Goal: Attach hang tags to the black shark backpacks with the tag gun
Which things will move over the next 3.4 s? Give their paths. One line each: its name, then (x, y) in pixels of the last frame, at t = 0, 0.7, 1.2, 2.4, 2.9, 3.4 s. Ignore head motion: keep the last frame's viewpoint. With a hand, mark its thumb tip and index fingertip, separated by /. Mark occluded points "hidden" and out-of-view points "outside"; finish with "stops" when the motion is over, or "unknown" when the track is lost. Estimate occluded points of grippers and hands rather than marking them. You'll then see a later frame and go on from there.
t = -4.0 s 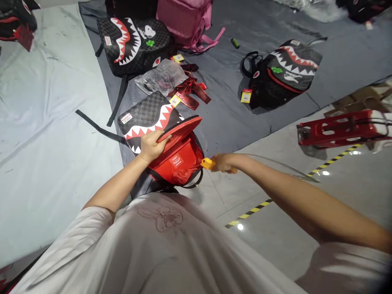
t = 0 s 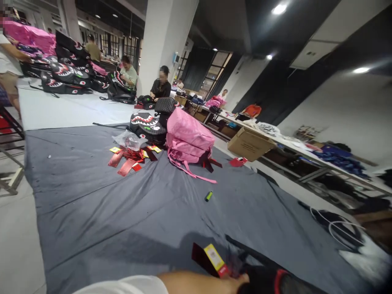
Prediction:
yellow tag gun: hidden hidden hidden (69, 127) (87, 100) (98, 82)

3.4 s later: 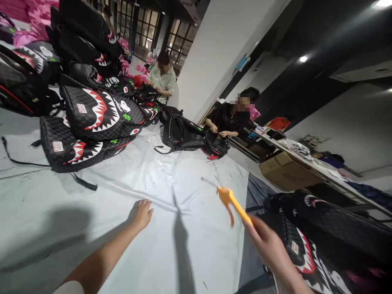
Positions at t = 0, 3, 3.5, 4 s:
yellow tag gun: (229, 200) hidden (180, 139) (180, 156)

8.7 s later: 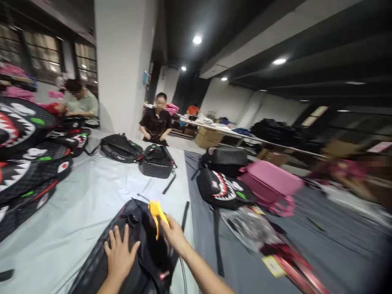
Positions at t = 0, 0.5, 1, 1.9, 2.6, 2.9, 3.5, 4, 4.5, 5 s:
yellow tag gun: (157, 213) (191, 293) outside outside hidden outside outside outside hidden hidden
black shark backpack: (129, 253) outside outside outside outside outside outside outside outside outside
left hand: (135, 244)/(126, 229) (144, 275)/(132, 247) outside outside outside outside outside outside unknown

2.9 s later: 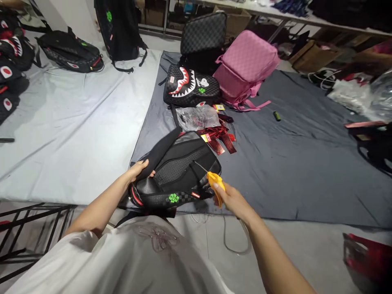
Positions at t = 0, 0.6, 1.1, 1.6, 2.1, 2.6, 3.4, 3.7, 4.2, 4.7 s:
yellow tag gun: (216, 182) (221, 185) (205, 192) (260, 196) (300, 200) (299, 237) (258, 256) (230, 236) (233, 229) (241, 236)
black shark backpack: (175, 173) (185, 170) (189, 174) (200, 176) (212, 178) (215, 178) (215, 176) (218, 176) (220, 174) (220, 170)
left hand: (148, 161)/(149, 169) (162, 156)/(165, 163) (172, 162)/(174, 171) unknown
right hand: (210, 183)/(208, 191) (222, 181)/(218, 187) (207, 186)/(208, 194) (250, 202)/(258, 211) (290, 209)/(293, 216) (300, 237)/(308, 252) (262, 260)/(262, 263) (228, 241)/(230, 244) (231, 232)/(233, 233) (240, 239)/(239, 242)

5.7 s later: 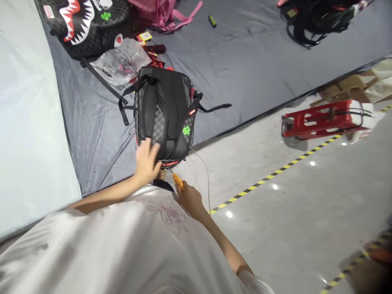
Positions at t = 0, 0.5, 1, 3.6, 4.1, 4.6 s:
yellow tag gun: (178, 180) (196, 176) (192, 175) hidden (175, 138) (195, 137)
black shark backpack: (164, 116) (179, 115) (158, 119) (153, 120) (156, 114) (152, 115)
left hand: (160, 157)/(158, 143) (187, 143)/(194, 133) unknown
right hand: (180, 187)/(183, 189) (193, 179)/(194, 179) (191, 179)/(192, 177) unknown

